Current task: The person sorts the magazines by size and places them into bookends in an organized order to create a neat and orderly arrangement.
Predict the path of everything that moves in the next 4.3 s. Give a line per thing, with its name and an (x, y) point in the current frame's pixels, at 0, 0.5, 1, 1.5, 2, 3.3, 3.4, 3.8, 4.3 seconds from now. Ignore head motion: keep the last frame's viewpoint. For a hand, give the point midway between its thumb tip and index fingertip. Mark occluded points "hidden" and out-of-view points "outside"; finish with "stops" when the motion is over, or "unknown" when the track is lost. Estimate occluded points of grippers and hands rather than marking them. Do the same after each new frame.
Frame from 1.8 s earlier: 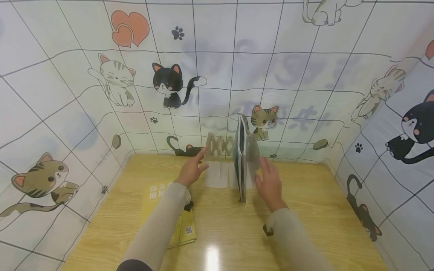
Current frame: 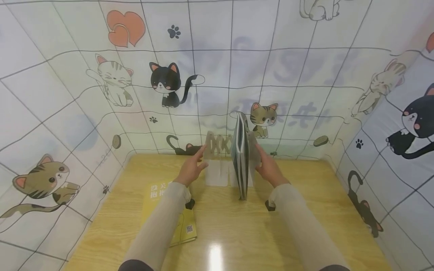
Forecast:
yellow magazine with red heart: (179, 215) (179, 215) (179, 215) (179, 215) (179, 215) (169, 211) stops
left hand: (209, 154) (207, 156) (201, 166) (193, 174) (181, 179) (160, 192) (159, 193) (156, 193) (150, 194)

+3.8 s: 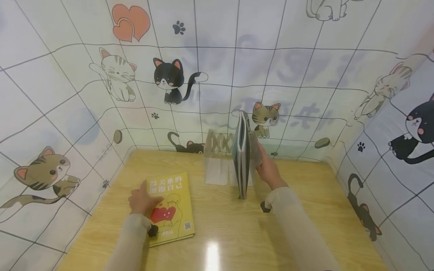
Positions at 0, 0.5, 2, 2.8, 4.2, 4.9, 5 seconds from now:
yellow magazine with red heart: (169, 207) (166, 206) (164, 206) (167, 206) (179, 193) (187, 191) (189, 190)
left hand: (156, 190) (150, 190) (153, 189) (151, 185) (158, 173) (166, 171) (168, 171)

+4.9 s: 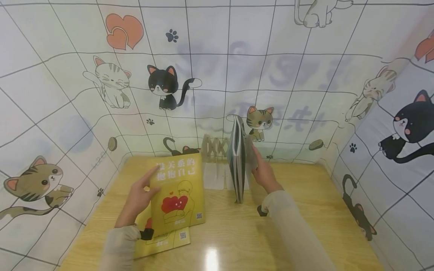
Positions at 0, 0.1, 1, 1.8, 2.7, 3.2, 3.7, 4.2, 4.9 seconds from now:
yellow magazine with red heart: (178, 194) (179, 193) (189, 184) (194, 176) (195, 173) (198, 170) (199, 168) (200, 164) (201, 158)
left hand: (161, 177) (163, 177) (175, 174) (183, 171) (186, 170) (190, 169) (192, 169) (196, 168) (201, 161)

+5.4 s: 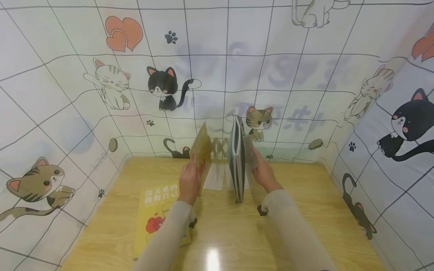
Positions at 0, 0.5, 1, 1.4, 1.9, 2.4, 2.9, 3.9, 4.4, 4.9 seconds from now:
left hand: (202, 159) (202, 159) (201, 163) (197, 170) (195, 176) (184, 181) (172, 185) (155, 196) stops

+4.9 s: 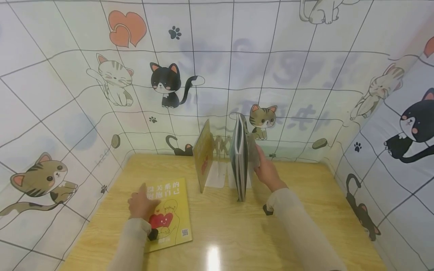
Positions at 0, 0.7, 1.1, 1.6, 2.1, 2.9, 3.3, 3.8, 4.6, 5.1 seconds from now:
yellow magazine with red heart: (165, 213) (162, 213) (162, 213) (162, 213) (162, 213) (163, 206) (162, 204) (162, 201) (162, 198) (173, 196)
left hand: (154, 193) (151, 191) (151, 191) (150, 191) (149, 189) (149, 181) (146, 180) (145, 179) (143, 179) (154, 178)

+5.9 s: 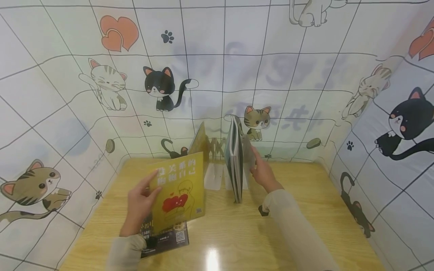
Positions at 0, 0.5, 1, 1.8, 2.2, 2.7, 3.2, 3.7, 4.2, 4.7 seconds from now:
yellow magazine with red heart: (177, 193) (182, 187) (186, 184) (187, 182) (187, 182) (189, 180) (191, 177) (193, 176) (194, 174) (197, 169)
left hand: (162, 180) (168, 179) (174, 180) (177, 180) (176, 181) (178, 180) (183, 178) (181, 179) (182, 176) (187, 171)

